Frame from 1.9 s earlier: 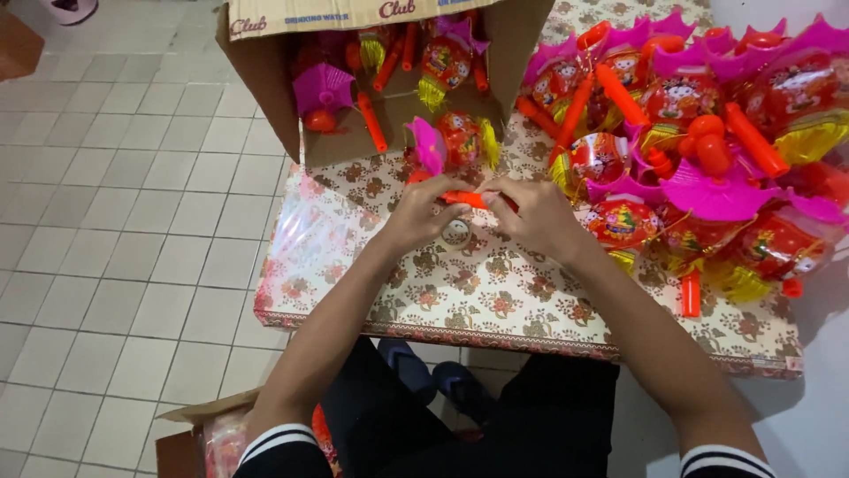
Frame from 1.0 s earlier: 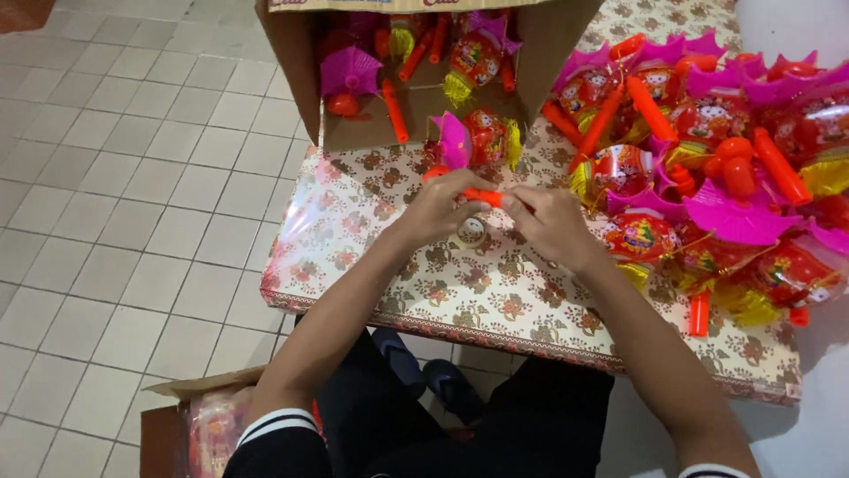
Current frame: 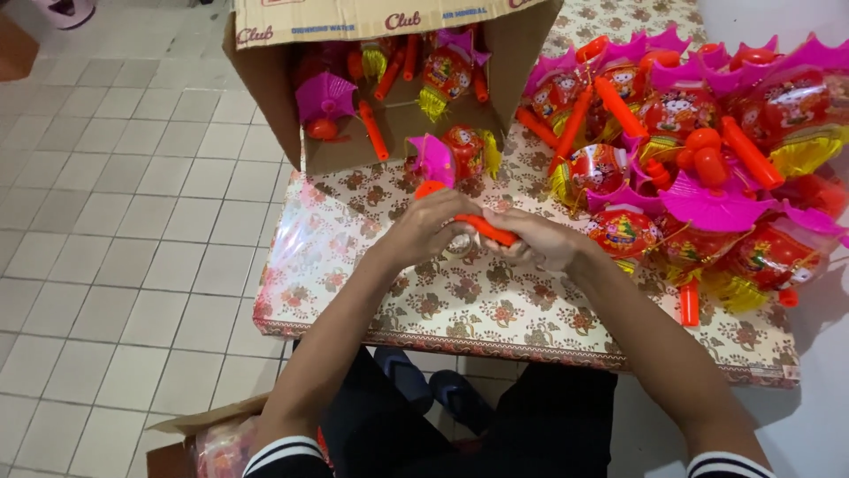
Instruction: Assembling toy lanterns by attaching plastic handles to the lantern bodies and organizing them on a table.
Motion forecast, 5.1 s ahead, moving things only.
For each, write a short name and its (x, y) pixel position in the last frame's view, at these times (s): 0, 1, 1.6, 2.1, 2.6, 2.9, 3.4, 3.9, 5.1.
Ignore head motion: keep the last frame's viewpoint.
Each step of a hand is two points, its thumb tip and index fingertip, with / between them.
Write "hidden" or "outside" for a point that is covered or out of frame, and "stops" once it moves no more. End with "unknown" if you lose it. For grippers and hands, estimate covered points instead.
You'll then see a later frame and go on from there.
red toy lantern with pink roof: (460, 153) (457, 193) (430, 177) (423, 172) (386, 162) (383, 167) (376, 178) stops
orange plastic lantern handle: (488, 230) (518, 199) (507, 182) (514, 183) (501, 183) (493, 186) (485, 209) stops
left hand: (475, 228)/(484, 216) (471, 221)/(460, 169) (401, 160)/(413, 158) (397, 142)/(412, 154) (408, 172)/(373, 142) (418, 158)/(433, 136) (476, 215)/(465, 201) (474, 210)/(466, 199) (480, 215)/(477, 198)
right hand: (483, 208)/(497, 248) (536, 188)/(489, 188) (511, 184)/(491, 174) (516, 169)/(495, 180) (491, 197)/(492, 183) (496, 193)/(489, 188) (480, 218)/(480, 200) (484, 217)/(483, 198) (482, 236)/(482, 207)

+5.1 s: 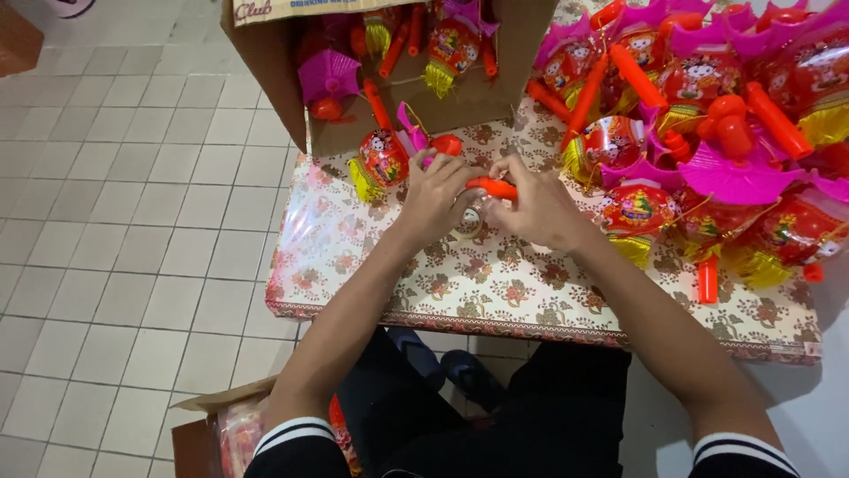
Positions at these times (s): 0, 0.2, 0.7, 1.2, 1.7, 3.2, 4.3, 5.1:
orange plastic lantern handle: (496, 189) (492, 186) (491, 191) (498, 188) (490, 209) (499, 203) (529, 198) (503, 191)
pair of blue batteries: hidden hidden hidden (479, 187) hidden (464, 220) stops
left hand: (487, 192)/(484, 175) (485, 188)/(477, 176) (491, 197)/(483, 177) (469, 174)/(458, 185) (473, 180)/(470, 162) (470, 177)/(466, 160) (469, 177)/(464, 159) (480, 184)/(480, 169)
right hand: (490, 214)/(490, 184) (487, 190)/(484, 183) (483, 203)/(493, 190) (490, 194)/(502, 193) (485, 219)/(481, 207) (491, 204)/(497, 196) (467, 221)/(473, 224) (489, 204)/(493, 191)

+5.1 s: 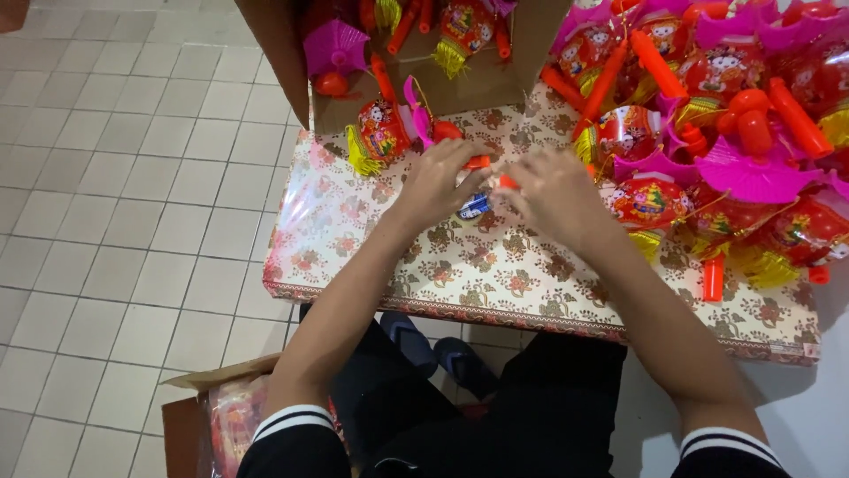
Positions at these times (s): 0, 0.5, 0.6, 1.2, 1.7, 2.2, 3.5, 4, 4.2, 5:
red toy lantern with pink roof: (383, 131) (383, 131) (383, 131) (383, 131) (383, 131) (383, 131) (383, 131) (411, 137) (422, 120) (489, 186)
orange plastic lantern handle: (515, 181) (525, 174) (521, 172) (518, 171) (509, 163) (510, 162) (530, 148) (534, 127) (541, 140) (527, 121)
left hand: (492, 172)/(492, 156) (498, 184)/(501, 171) (494, 175)/(498, 162) (492, 183)/(498, 167) (488, 171)/(489, 153) (490, 170)/(492, 151) (462, 138)/(438, 80) (432, 175)/(405, 105) (456, 143)/(413, 106) (461, 157)/(495, 155)
right hand: (499, 193)/(504, 180) (499, 188)/(502, 172) (503, 183)/(501, 170) (508, 183)/(498, 175) (512, 170)/(514, 152) (513, 170)/(521, 155) (525, 150)/(524, 159) (541, 142)/(533, 143) (535, 139)/(540, 125) (517, 151)/(513, 146)

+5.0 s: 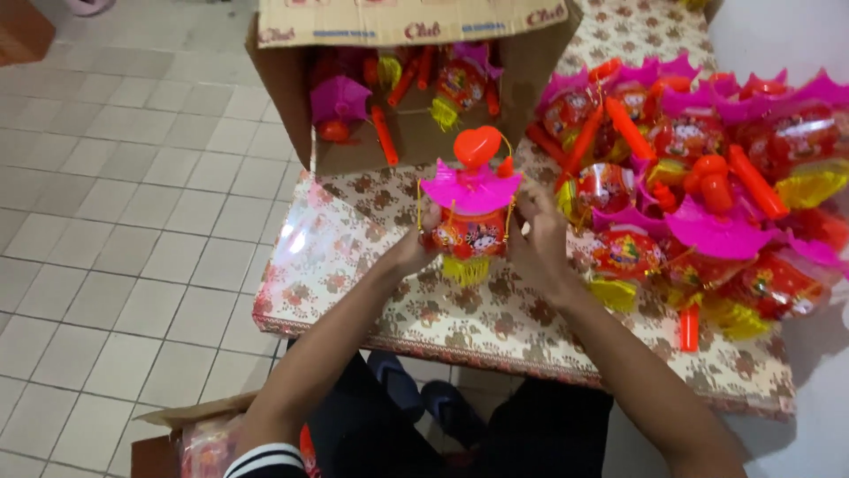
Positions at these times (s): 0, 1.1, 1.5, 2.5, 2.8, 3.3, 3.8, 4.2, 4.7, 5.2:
red toy lantern with pink roof: (470, 228) (433, 194) (422, 185) (419, 176) (419, 176) (446, 194) (454, 197) (455, 181) (427, 166) (566, 183)
left hand: (444, 201)/(476, 200) (400, 181)/(429, 166) (380, 165)/(415, 156) (385, 165)/(383, 159) (393, 156)/(395, 159) (415, 177)/(418, 167) (425, 185)/(426, 164) (420, 196)/(448, 179) (411, 176)/(420, 159) (519, 202)/(517, 147)
right hand: (497, 197)/(494, 192) (461, 248)/(459, 233) (457, 256)/(456, 252) (472, 239)/(469, 214) (459, 289)/(465, 261) (475, 241)/(474, 221) (475, 231)/(498, 197) (480, 228)/(491, 197) (491, 216)/(490, 197) (580, 204)/(610, 153)

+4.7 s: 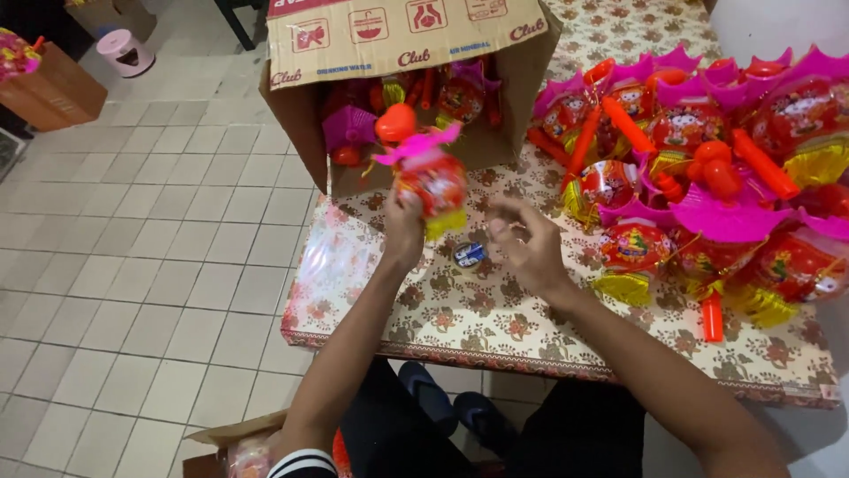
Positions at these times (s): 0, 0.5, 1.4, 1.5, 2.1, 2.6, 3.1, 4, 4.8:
red toy lantern with pink roof: (430, 181) (554, 184) outside outside (847, 201) stops
orange plastic lantern handle: hidden hidden outside (848, 126) (777, 164) stops
red toy lantern with pink roof: (460, 101) (460, 101) (460, 101) (460, 101) (460, 101) (460, 101) (455, 134) (483, 172) (511, 175)
orange plastic lantern handle: (494, 112) (494, 112) (494, 112) (494, 112) (494, 112) hidden hidden (415, 169) (442, 217)
left hand: (413, 191)/(424, 175) (511, 205)/(508, 155) (801, 177)/(842, 136) (799, 183)/(817, 145) (655, 156)/(634, 166) (404, 208)/(397, 208) (403, 206)/(421, 188) (429, 175)/(415, 160) (445, 232)/(447, 215)
right hand: (492, 222)/(492, 204) (565, 201)/(594, 152) outside outside (722, 181)/(731, 161) (443, 193)/(444, 135) (437, 163)/(443, 115) (499, 194)/(493, 147) (494, 201)/(492, 186)

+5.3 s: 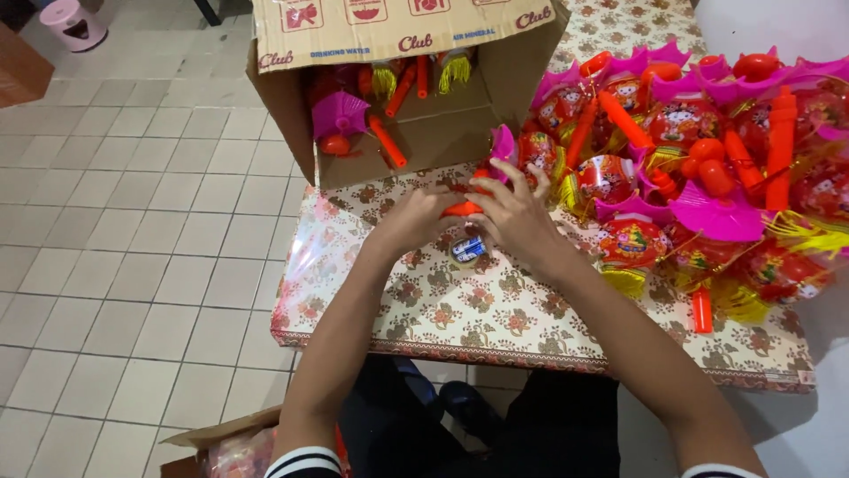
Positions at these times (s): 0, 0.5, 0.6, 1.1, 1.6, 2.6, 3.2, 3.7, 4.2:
right hand: (466, 220)/(471, 199) (470, 221)/(475, 206) (471, 220)/(474, 203) (472, 224)/(472, 207) (469, 228)/(472, 209) (479, 218)/(483, 210) stops

